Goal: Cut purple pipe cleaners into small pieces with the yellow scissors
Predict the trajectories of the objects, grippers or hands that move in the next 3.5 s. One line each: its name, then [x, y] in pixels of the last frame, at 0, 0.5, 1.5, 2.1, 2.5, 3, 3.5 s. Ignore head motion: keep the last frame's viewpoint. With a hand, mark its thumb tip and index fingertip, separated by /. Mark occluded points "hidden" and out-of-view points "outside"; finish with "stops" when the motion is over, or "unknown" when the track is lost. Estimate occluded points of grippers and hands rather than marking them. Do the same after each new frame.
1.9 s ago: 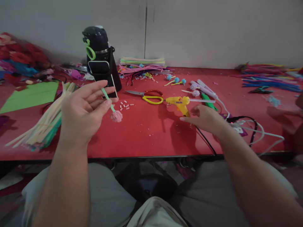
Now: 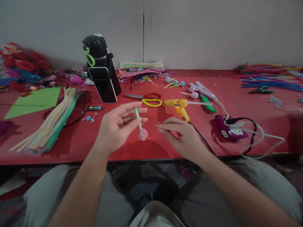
pink pipe-cleaner flower with green stem: [141, 130] [145, 132] [149, 131] [151, 130] [151, 130] [149, 127] [150, 130]
left hand: [143, 121]/[142, 105] [148, 123]/[147, 109] [152, 124]/[150, 110] [153, 125]/[150, 111] [152, 124]/[149, 112] [148, 121]/[144, 110] [151, 124]/[148, 113]
right hand: [162, 129]/[155, 131] [158, 131]/[160, 134] [156, 125]/[160, 135] [157, 123]/[162, 135] [156, 124]/[162, 136] [158, 125]/[162, 131] [152, 131]/[153, 133]

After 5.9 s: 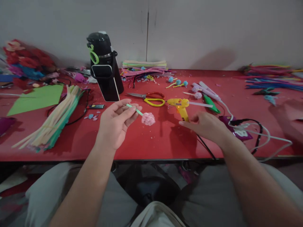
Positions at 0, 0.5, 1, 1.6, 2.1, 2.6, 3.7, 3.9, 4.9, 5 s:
pink pipe-cleaner flower with green stem: [143, 115] [158, 121] [158, 122] [156, 122] [157, 123] [158, 124] [156, 126] [154, 127] [153, 129] [152, 129]
left hand: [135, 108]/[131, 102] [152, 113]/[142, 110] [152, 114]/[143, 111] [151, 113]/[141, 110] [152, 114]/[143, 112] [155, 116]/[146, 106] [157, 121]/[153, 116] [155, 121]/[152, 115] [156, 121]/[153, 120] [156, 121]/[153, 120]

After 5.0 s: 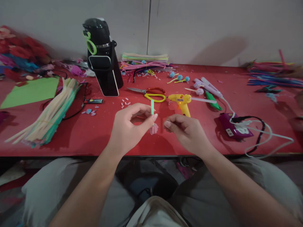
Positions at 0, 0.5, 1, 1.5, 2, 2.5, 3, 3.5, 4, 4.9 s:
pink pipe-cleaner flower with green stem: [153, 124] [150, 120] [151, 122] [150, 122] [151, 122] [150, 122] [153, 124] [157, 127] [157, 130] [148, 122]
left hand: [156, 117]/[154, 116] [154, 113]/[151, 108] [155, 112]/[150, 112] [153, 112]/[149, 111] [154, 113]/[149, 112] [152, 112]/[148, 111] [156, 116]/[152, 113] [159, 120]/[157, 115] [160, 124]/[159, 118] [154, 114]/[152, 108]
right hand: [166, 122]/[166, 128] [165, 122]/[168, 127] [157, 128]/[171, 133] [166, 126]/[166, 130] [166, 129]/[164, 130] [165, 130]/[163, 128] [165, 124]/[172, 133] [174, 122]/[166, 123] [173, 122]/[164, 123] [176, 123]/[164, 115]

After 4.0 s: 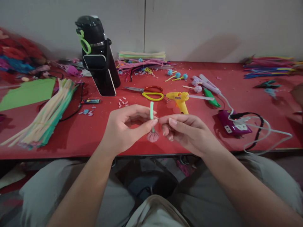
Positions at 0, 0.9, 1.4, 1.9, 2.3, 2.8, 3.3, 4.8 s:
pink pipe-cleaner flower with green stem: [153, 129] [144, 122] [152, 126] stops
left hand: [156, 123]/[155, 117] [150, 113]/[148, 108] [154, 117]/[150, 108] [156, 119]/[153, 112] [158, 120]/[154, 113] [158, 120]/[155, 114] [159, 121]/[155, 114] [161, 122]/[155, 118]
right hand: [168, 122]/[160, 122] [172, 122]/[159, 114] [174, 120]/[161, 116] [175, 120]/[162, 120] [183, 126]/[183, 132] [194, 136]/[198, 144] [190, 142]/[192, 149] [148, 137]/[151, 133]

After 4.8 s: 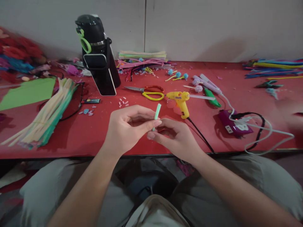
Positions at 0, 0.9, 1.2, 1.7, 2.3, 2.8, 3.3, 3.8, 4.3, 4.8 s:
pink pipe-cleaner flower with green stem: [154, 127] [154, 128] [155, 130] [157, 131] [207, 88] [198, 89] [193, 89] stops
left hand: [162, 122]/[156, 118] [161, 123]/[156, 119] [162, 125]/[156, 120] [164, 127]/[158, 123] [141, 108]/[140, 108] [117, 102]/[118, 103] [145, 103]/[148, 97] [135, 86]/[155, 89] [95, 100]/[97, 100] [54, 87]/[55, 85]
right hand: [149, 137]/[151, 133] [148, 136]/[152, 134] [147, 139]/[152, 136] [152, 133]/[155, 137] [204, 84]/[201, 99] [186, 83]/[188, 83] [153, 116]/[154, 117] [158, 105]/[161, 118] [124, 105]/[123, 97] [75, 116]/[83, 105]

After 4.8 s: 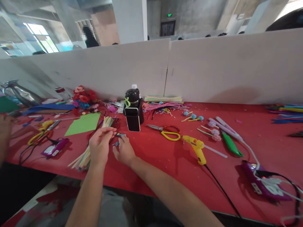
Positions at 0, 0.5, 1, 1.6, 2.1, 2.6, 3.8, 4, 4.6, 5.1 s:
yellow hot glue gun: [196, 146] [196, 146] [196, 146] [196, 146] [196, 146] [209, 143] [220, 144] stops
left hand: [113, 132]/[113, 130] [110, 139]/[111, 136] [120, 138]/[123, 134] [144, 136]/[146, 128] [125, 139]/[122, 130] [168, 185]/[177, 181] unknown
right hand: [115, 147]/[120, 137] [115, 154]/[120, 143] [129, 149]/[125, 144] [145, 141]/[139, 136] [172, 184]/[168, 174] [207, 151]/[213, 155] [203, 177]/[199, 166] [204, 176]/[198, 167] [191, 154]/[186, 152] [175, 136]/[177, 135]

